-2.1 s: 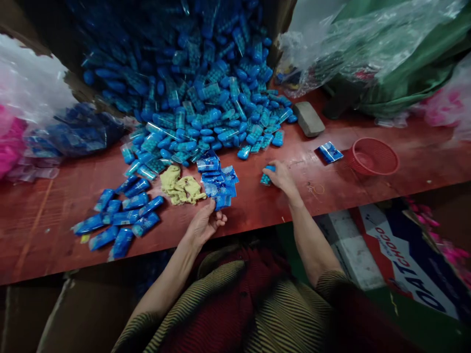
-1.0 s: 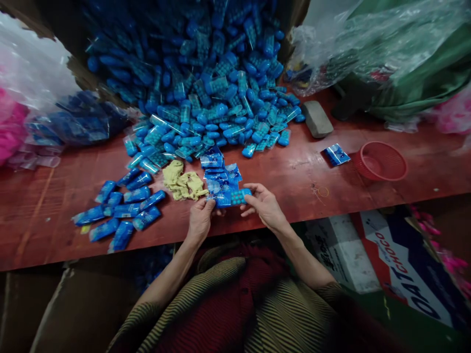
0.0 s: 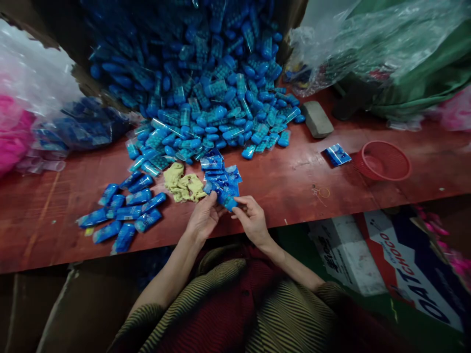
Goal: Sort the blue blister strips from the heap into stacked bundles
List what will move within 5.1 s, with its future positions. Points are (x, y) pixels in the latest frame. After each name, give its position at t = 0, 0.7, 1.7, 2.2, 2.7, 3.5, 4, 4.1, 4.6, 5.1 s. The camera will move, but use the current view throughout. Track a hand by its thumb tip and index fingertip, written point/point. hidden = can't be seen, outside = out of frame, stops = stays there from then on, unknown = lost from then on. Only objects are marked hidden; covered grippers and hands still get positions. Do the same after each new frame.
blue dotted plastic pack: (226, 199) (226, 205) (226, 209) (225, 209) (219, 207) (129, 214) stops
blue printed wrapper sleeve: (219, 194) (223, 200) (222, 205) (221, 206) (216, 205) (127, 215) stops
left hand: (219, 190)/(221, 192) (225, 205)/(228, 201) (229, 214)/(236, 206) (230, 210)/(236, 205) (225, 211)/(231, 209) (204, 202)/(209, 202) (217, 192)/(214, 194) (218, 192)/(214, 194) (223, 192)/(224, 197) (225, 190)/(220, 197)
right hand: (233, 208)/(231, 200) (228, 222)/(229, 185) (231, 227)/(224, 189) (230, 222)/(225, 186) (224, 219)/(218, 195) (229, 189)/(228, 186) (223, 193)/(221, 185) (223, 191)/(222, 180) (228, 190)/(229, 198) (242, 156)/(241, 156)

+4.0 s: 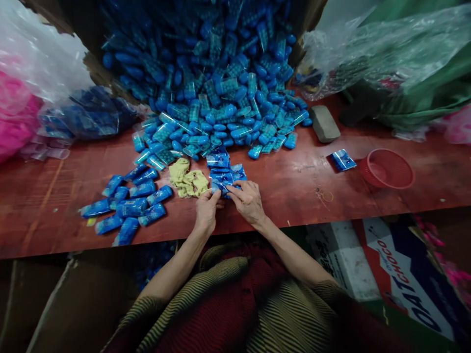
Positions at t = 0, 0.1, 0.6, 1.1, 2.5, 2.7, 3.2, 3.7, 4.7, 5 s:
blue dotted plastic pack: hidden hidden hidden hidden (263, 185) (261, 183) (247, 196) (244, 200) (233, 201) (235, 206)
blue printed wrapper sleeve: (226, 191) (227, 193) (228, 196) (231, 190) (227, 194) (228, 193) (225, 194) (230, 199) (224, 194) (232, 199)
left hand: (223, 190)/(219, 192) (224, 190)/(220, 191) (229, 190)/(229, 195) (231, 188)/(226, 195) (221, 192)/(221, 200) (219, 191)/(221, 201) (220, 192)/(222, 202) (226, 194)/(225, 198) (231, 198)/(231, 193) (235, 203)/(237, 199)
right hand: (229, 192)/(226, 183) (229, 189)/(228, 179) (234, 189)/(234, 196) (249, 156)/(247, 156) (263, 178)/(265, 168) (259, 186)/(262, 173) (246, 196)/(242, 188) (242, 201)/(239, 191) (236, 212)/(232, 198) (233, 228)/(235, 181)

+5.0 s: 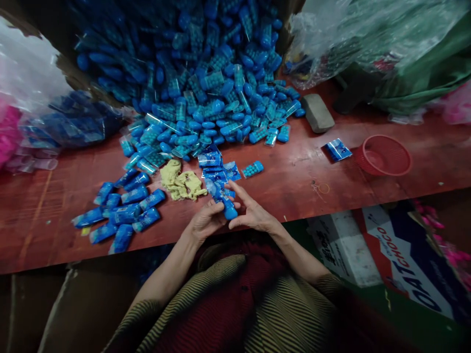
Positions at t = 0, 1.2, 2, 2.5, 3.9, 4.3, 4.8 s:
blue dotted plastic pack: (227, 206) (228, 207) (225, 203) (224, 202) (172, 215) stops
blue printed wrapper sleeve: (224, 199) (222, 204) (220, 200) (221, 200) (171, 213) stops
blue printed wrapper sleeve: hidden hidden hidden hidden (219, 192) (225, 200) (226, 199)
left hand: (228, 203)/(230, 199) (235, 211)/(240, 205) (230, 204)/(234, 198) (232, 203)/(235, 199) (220, 195)/(216, 194) (226, 193)/(223, 194) (227, 193)/(226, 196)
right hand: (226, 229)/(227, 180) (232, 226)/(225, 186) (230, 218)/(224, 180) (230, 216)/(224, 185) (226, 193)/(222, 191) (225, 192)/(225, 196) (230, 185)/(231, 193)

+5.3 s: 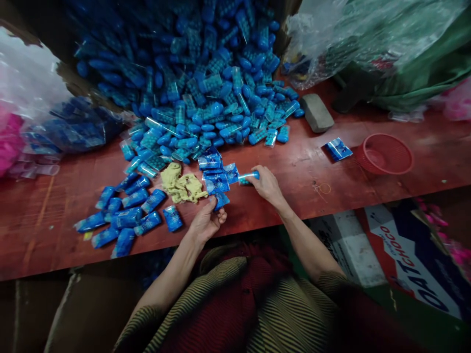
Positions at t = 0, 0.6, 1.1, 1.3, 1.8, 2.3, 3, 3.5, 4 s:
blue dotted plastic pack: (249, 177) (239, 194) (239, 194) (238, 193) (238, 198) (233, 197) (226, 200) (225, 206) (227, 205)
left hand: (217, 196)/(217, 204) (217, 193)/(217, 201) (214, 192)/(217, 202) (214, 193)/(217, 202) (215, 192)/(216, 201) (218, 190)/(216, 192) (222, 193)/(222, 193) (223, 203)/(225, 197) (229, 209)/(234, 204)
right hand: (245, 177)/(249, 172) (244, 189)/(238, 183) (243, 193)/(240, 184) (242, 194)/(239, 184) (242, 198)/(239, 190) (236, 200)/(233, 192) (233, 205)/(230, 193) (227, 221)/(226, 182) (235, 222)/(225, 182)

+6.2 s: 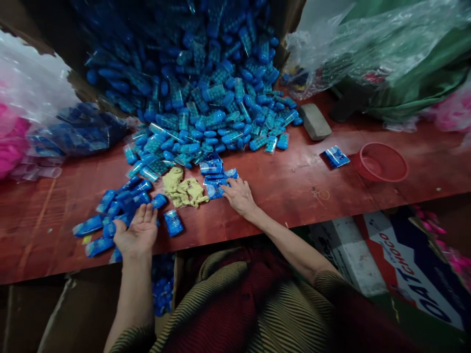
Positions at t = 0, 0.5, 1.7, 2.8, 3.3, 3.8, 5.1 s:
blue dotted plastic pack: (159, 221) (118, 226) hidden hidden hidden hidden hidden
blue printed wrapper sleeve: (156, 221) (115, 228) hidden hidden hidden hidden hidden
blue printed wrapper sleeve: hidden hidden (220, 195) (220, 195) (220, 195) (214, 198) (209, 210)
crumpled yellow cloth: (183, 188) (181, 188) (173, 181) stops
left hand: (110, 222)/(136, 206) (204, 209)/(200, 196) (206, 197)/(202, 185) (217, 187)/(214, 178) (211, 198)/(209, 188) (207, 210)/(207, 201) (218, 204)/(217, 209)
right hand: (224, 193)/(221, 189) (223, 191)/(223, 188) (223, 192)/(223, 189) (244, 162)/(239, 155) (240, 158)/(232, 149) (226, 197)/(222, 191) (220, 202)/(223, 208)

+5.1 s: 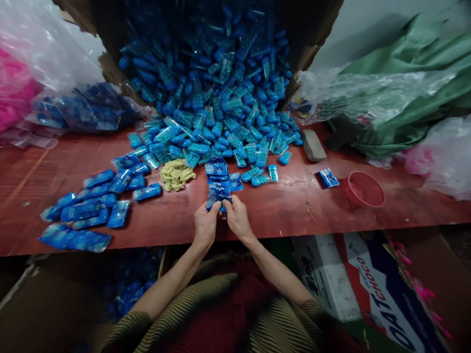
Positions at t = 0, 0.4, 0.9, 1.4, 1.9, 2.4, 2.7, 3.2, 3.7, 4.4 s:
blue dotted plastic pack: (252, 175) (252, 175) (251, 176) (247, 193) (240, 203) (240, 207) (237, 212) (228, 216) (228, 215) (224, 217)
blue printed wrapper sleeve: (216, 204) (222, 204) (217, 207) (218, 210) (216, 210) (216, 212) (215, 212) (209, 210) (216, 209) (220, 210)
left hand: (222, 202)/(219, 207) (224, 204)/(224, 206) (213, 208)/(214, 215) (213, 208)/(216, 216) (214, 206)/(218, 214) (215, 211)/(216, 216) (215, 208)/(215, 212) (220, 207)/(220, 209) (229, 212)/(232, 212) (221, 213)/(226, 209)
right hand: (224, 201)/(225, 207) (228, 197)/(228, 207) (248, 174)/(245, 174) (248, 198)/(241, 192) (244, 201)/(244, 186) (242, 207)/(247, 197) (236, 215)/(244, 206) (231, 221)/(236, 215) (230, 219)/(239, 216) (226, 232)/(232, 197)

